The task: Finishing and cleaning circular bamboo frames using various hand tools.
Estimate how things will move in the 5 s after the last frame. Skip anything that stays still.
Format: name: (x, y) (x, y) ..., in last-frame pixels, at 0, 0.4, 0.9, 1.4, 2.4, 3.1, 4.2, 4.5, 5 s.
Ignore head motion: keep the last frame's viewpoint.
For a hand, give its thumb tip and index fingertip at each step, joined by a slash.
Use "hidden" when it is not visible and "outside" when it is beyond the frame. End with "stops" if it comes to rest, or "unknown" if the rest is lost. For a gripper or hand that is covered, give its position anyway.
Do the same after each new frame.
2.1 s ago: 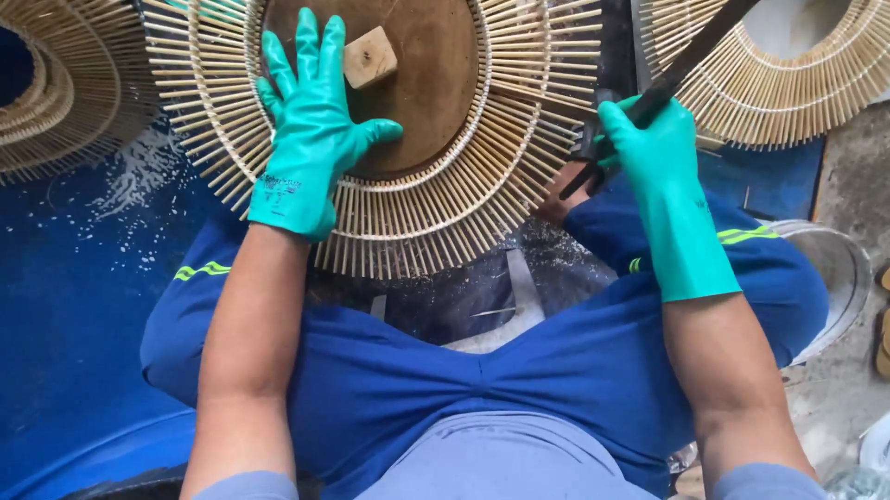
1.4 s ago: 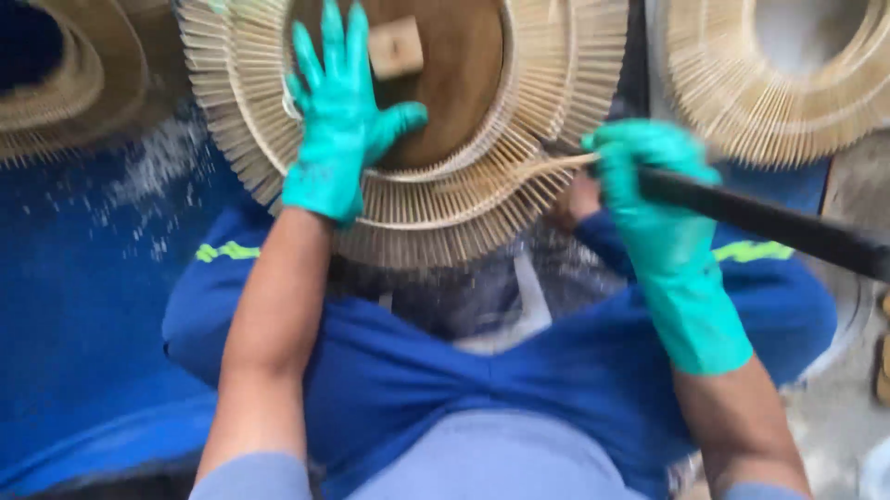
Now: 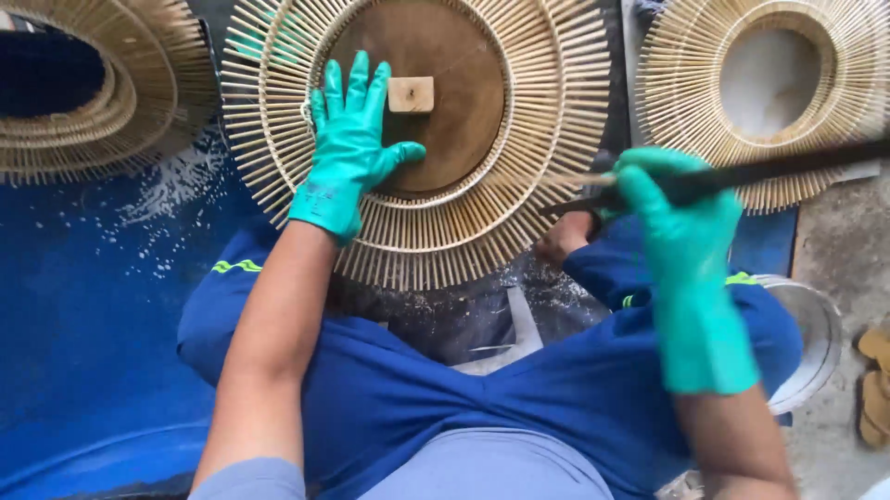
circular spoked bamboo frame: (414, 104) (409, 90) (409, 94) (402, 91) (412, 83) (426, 89) (448, 107) stops
long dark machete: (716, 181) (704, 94) (668, 101) (709, 120) (670, 97) (677, 107) (684, 154) (687, 163) (594, 305)
thin bamboo stick: (598, 179) (631, 130) (608, 136) (585, 126) (620, 122) (617, 129) (632, 170) (641, 175) (572, 284)
round wooden turntable with center block: (412, 97) (407, 83) (408, 84) (400, 78) (410, 70) (422, 81) (441, 104) stops
left hand: (420, 158)/(380, 67) (424, 158)/(370, 62) (419, 157)/(375, 59) (419, 141)/(374, 46) (426, 143)/(377, 43) (429, 150)/(396, 57) (438, 170)/(412, 67) (438, 170)/(416, 67) (447, 166)/(414, 61)
right hand: (630, 172)/(635, 158) (635, 124)/(646, 128) (611, 131)/(619, 139) (626, 104)/(620, 111) (616, 119)/(634, 129) (626, 124)/(641, 133) (637, 166)/(660, 168) (649, 174)/(672, 161) (590, 264)/(579, 243)

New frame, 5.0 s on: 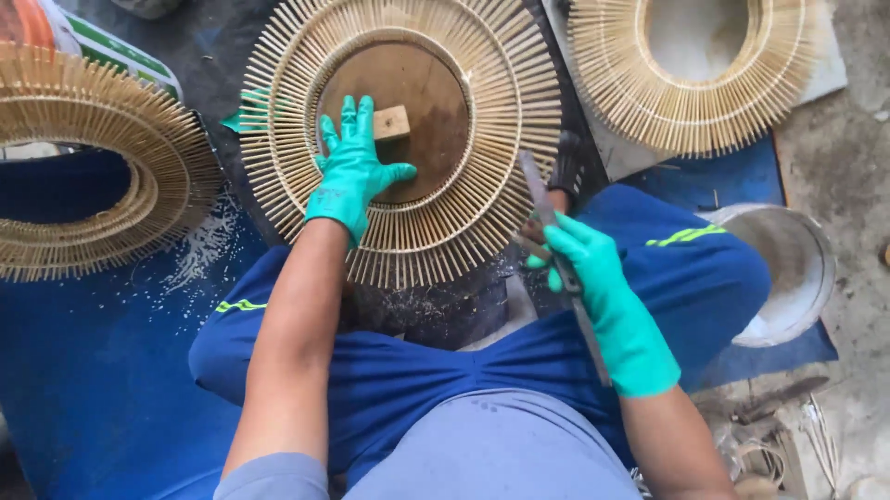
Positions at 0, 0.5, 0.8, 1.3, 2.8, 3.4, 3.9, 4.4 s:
circular spoked bamboo frame: (398, 125) (400, 127) (398, 117) (400, 125) (357, 157) (341, 156) (388, 126) (389, 131)
long dark machete: (563, 264) (565, 268) (557, 249) (554, 255) (533, 141) (525, 177) (579, 184) (576, 184)
thin bamboo stick: (540, 250) (540, 236) (534, 246) (530, 252) (489, 189) (472, 188) (564, 192) (571, 191)
round wooden turntable with center block: (392, 122) (394, 124) (392, 116) (393, 122) (341, 155) (341, 155) (385, 120) (386, 122)
left hand: (412, 175)/(363, 96) (411, 176)/(366, 96) (413, 174)/(366, 96) (412, 174)/(365, 101) (397, 204)/(401, 184) (393, 196)/(397, 176) (406, 191)/(351, 125) (414, 188)/(354, 123)
right hand: (547, 227)/(539, 214) (550, 229)/(537, 221) (551, 228)/(540, 222) (550, 221)/(537, 214) (504, 176)/(548, 110) (489, 197)/(500, 152) (553, 183)/(560, 190) (554, 179)/(562, 186)

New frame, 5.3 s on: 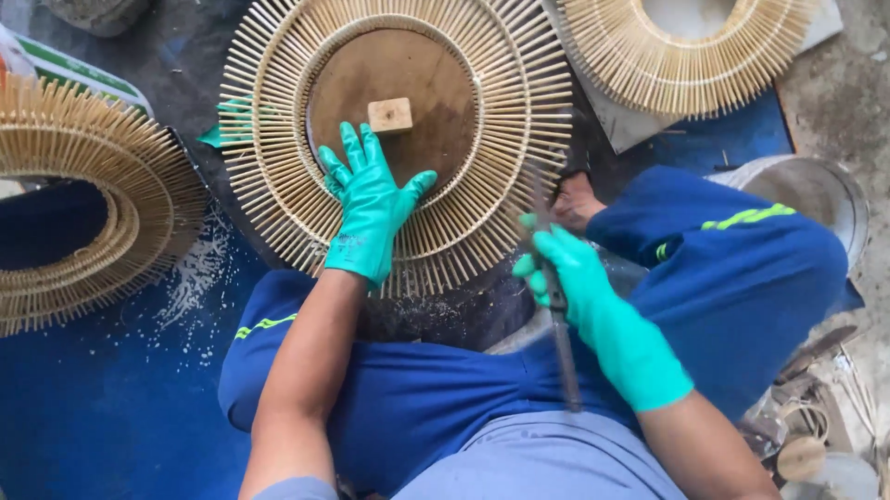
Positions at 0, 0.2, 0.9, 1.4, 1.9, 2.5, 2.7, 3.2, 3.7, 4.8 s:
circular spoked bamboo frame: (395, 122) (396, 124) (403, 137) (401, 134) (392, 139) (379, 144) (374, 143) stops
long dark machete: (553, 285) (555, 277) (555, 283) (554, 277) (639, 129) (577, 141) (582, 136) (565, 139) (651, 223) (642, 223)
thin bamboo stick: (526, 239) (532, 238) (526, 241) (531, 235) (619, 143) (568, 147) (575, 141) (559, 145) (544, 204) (541, 206)
round wooden turntable with center block: (391, 115) (392, 118) (398, 128) (396, 125) (389, 135) (374, 141) (369, 141) (365, 141) (367, 143) (363, 137)
left hand: (434, 186)/(362, 131) (434, 186)/(362, 130) (426, 190)/(365, 124) (414, 199)/(364, 125) (394, 204)/(358, 131) (392, 202)/(346, 126) (384, 202)/(347, 129) (393, 200)/(343, 128) (397, 191)/(336, 122) (393, 188)/(332, 112)
right hand: (552, 240)/(540, 226) (550, 242)/(535, 228) (544, 240)/(533, 222) (546, 245)/(536, 228) (599, 138)/(644, 87) (548, 145)/(576, 102) (553, 138)/(580, 99) (540, 138)/(557, 111) (554, 191)/(546, 172) (542, 201)/(532, 187)

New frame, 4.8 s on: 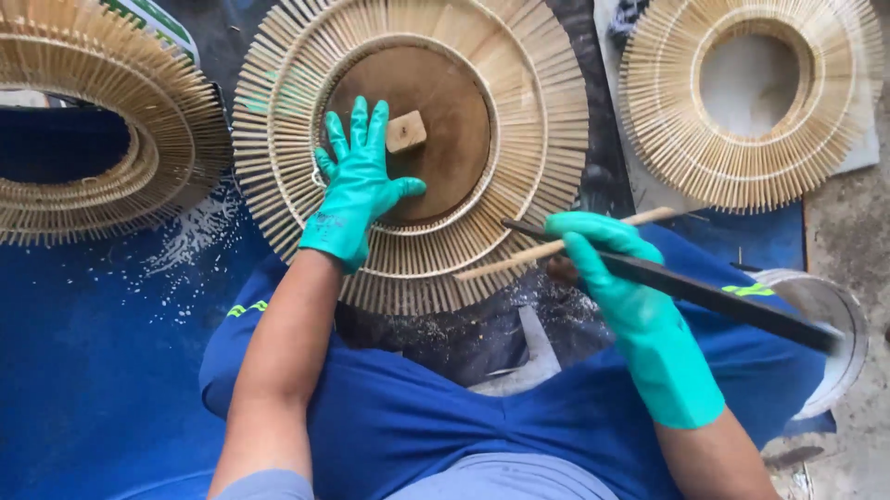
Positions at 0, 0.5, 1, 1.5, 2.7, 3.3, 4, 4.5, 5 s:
circular spoked bamboo frame: (410, 142) (407, 127) (413, 125) (417, 124) (455, 121) outside (371, 78) (406, 87) (408, 93)
long dark machete: (670, 283) (684, 269) (646, 292) (658, 289) (811, 357) (806, 363) stops
thin bamboo stick: (570, 243) (587, 217) (555, 250) (566, 243) (752, 308) (771, 336) stops
round wooden turntable with center block: (406, 133) (404, 115) (411, 115) (411, 114) (409, 85) stops
left hand: (421, 190)/(380, 102) (426, 175)/(370, 102) (414, 181)/(378, 93) (419, 189)/(384, 107) (412, 257)/(446, 221) (207, 138)/(189, 88) (206, 195)/(189, 174) (276, 173)/(268, 159) (276, 169)/(269, 158)
right hand: (571, 238)/(564, 222) (599, 209)/(595, 192) (560, 240)/(557, 223) (567, 239)/(567, 221) (773, 315)/(748, 330) outside/(889, 299) (599, 72)/(603, 72) (587, 62)/(596, 70) (586, 70)/(595, 77)

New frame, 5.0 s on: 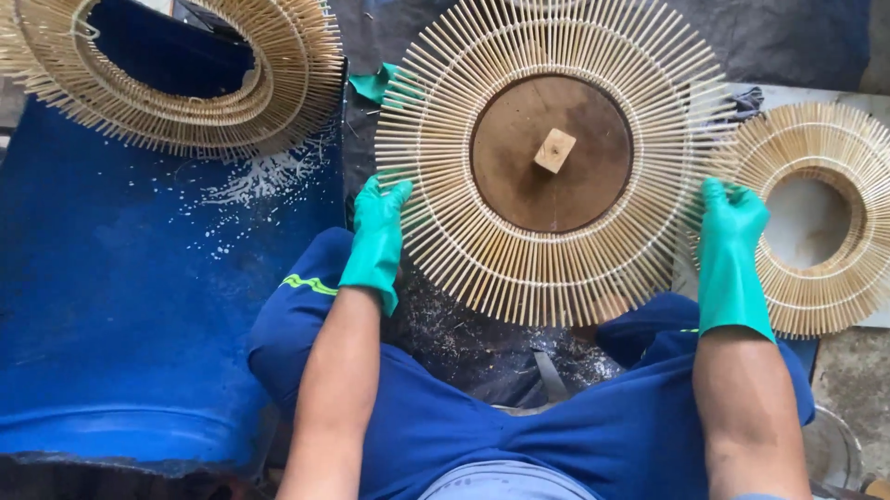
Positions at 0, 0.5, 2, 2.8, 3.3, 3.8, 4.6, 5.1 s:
circular spoked bamboo frame: (552, 153) (547, 160) (547, 193) (550, 153) (524, 166) (517, 163) (529, 166) (535, 166)
long dark machete: (858, 484) (858, 484) (858, 484) (851, 471) (814, 476) outside (788, 466) (667, 368)
thin bamboo stick: (811, 449) (811, 449) (811, 449) (827, 424) (794, 459) outside stops
round wooden turntable with center block: (553, 153) (542, 155) (527, 186) (531, 149) (508, 156) (504, 153) (519, 150) (525, 150)
left hand: (408, 183)/(402, 171) (494, 210)/(459, 146) (513, 262)/(477, 192) (518, 221)/(496, 166) (512, 238)/(488, 179) (516, 233)/(482, 175) (557, 228)/(504, 164) (552, 234)/(511, 164)
right hand: (710, 180)/(712, 186) (675, 187)/(710, 172) (607, 231)/(624, 196) (808, 427)/(869, 460) (775, 453)/(819, 468) outside (790, 387)/(804, 346) (676, 330)/(674, 307)

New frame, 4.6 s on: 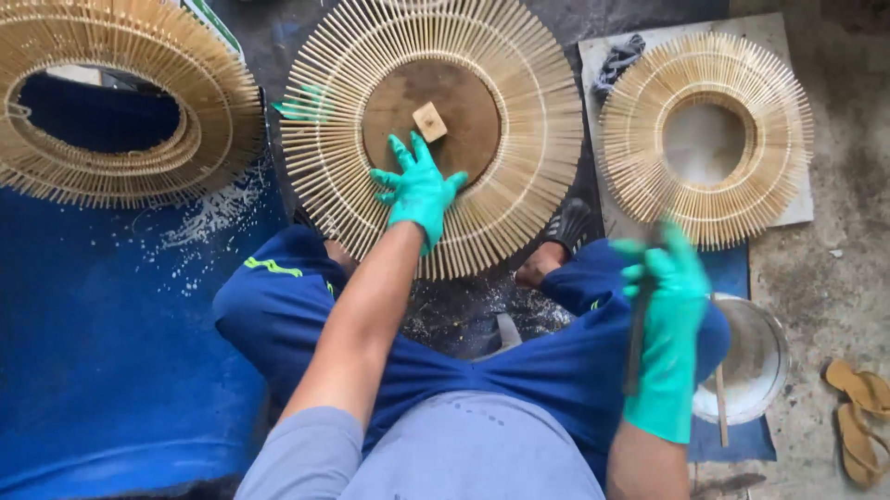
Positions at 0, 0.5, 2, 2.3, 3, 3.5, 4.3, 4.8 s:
circular spoked bamboo frame: (431, 128) (438, 128) (439, 139) (440, 135) (437, 135) (440, 138) (445, 136) (451, 137)
long dark machete: (644, 299) (574, 271) (568, 277) (569, 278) (572, 267) (574, 272) (580, 270) (588, 264)
round wooden turntable with center block: (431, 124) (436, 123) (439, 134) (439, 131) (437, 130) (440, 132) (445, 131) (451, 131)
left hand: (467, 177)/(412, 132) (466, 184)/(418, 131) (461, 191)/(421, 135) (462, 189)/(422, 133) (458, 187)/(415, 135) (461, 190)/(416, 135) (468, 190)/(423, 135) (461, 195)/(429, 133)
right hand: (660, 252)/(669, 220) (587, 245)/(587, 230) (575, 256)/(578, 240) (583, 253)/(592, 235) (576, 244)/(577, 232) (582, 242)/(585, 225) (586, 241)/(588, 228) (591, 241)/(600, 226)

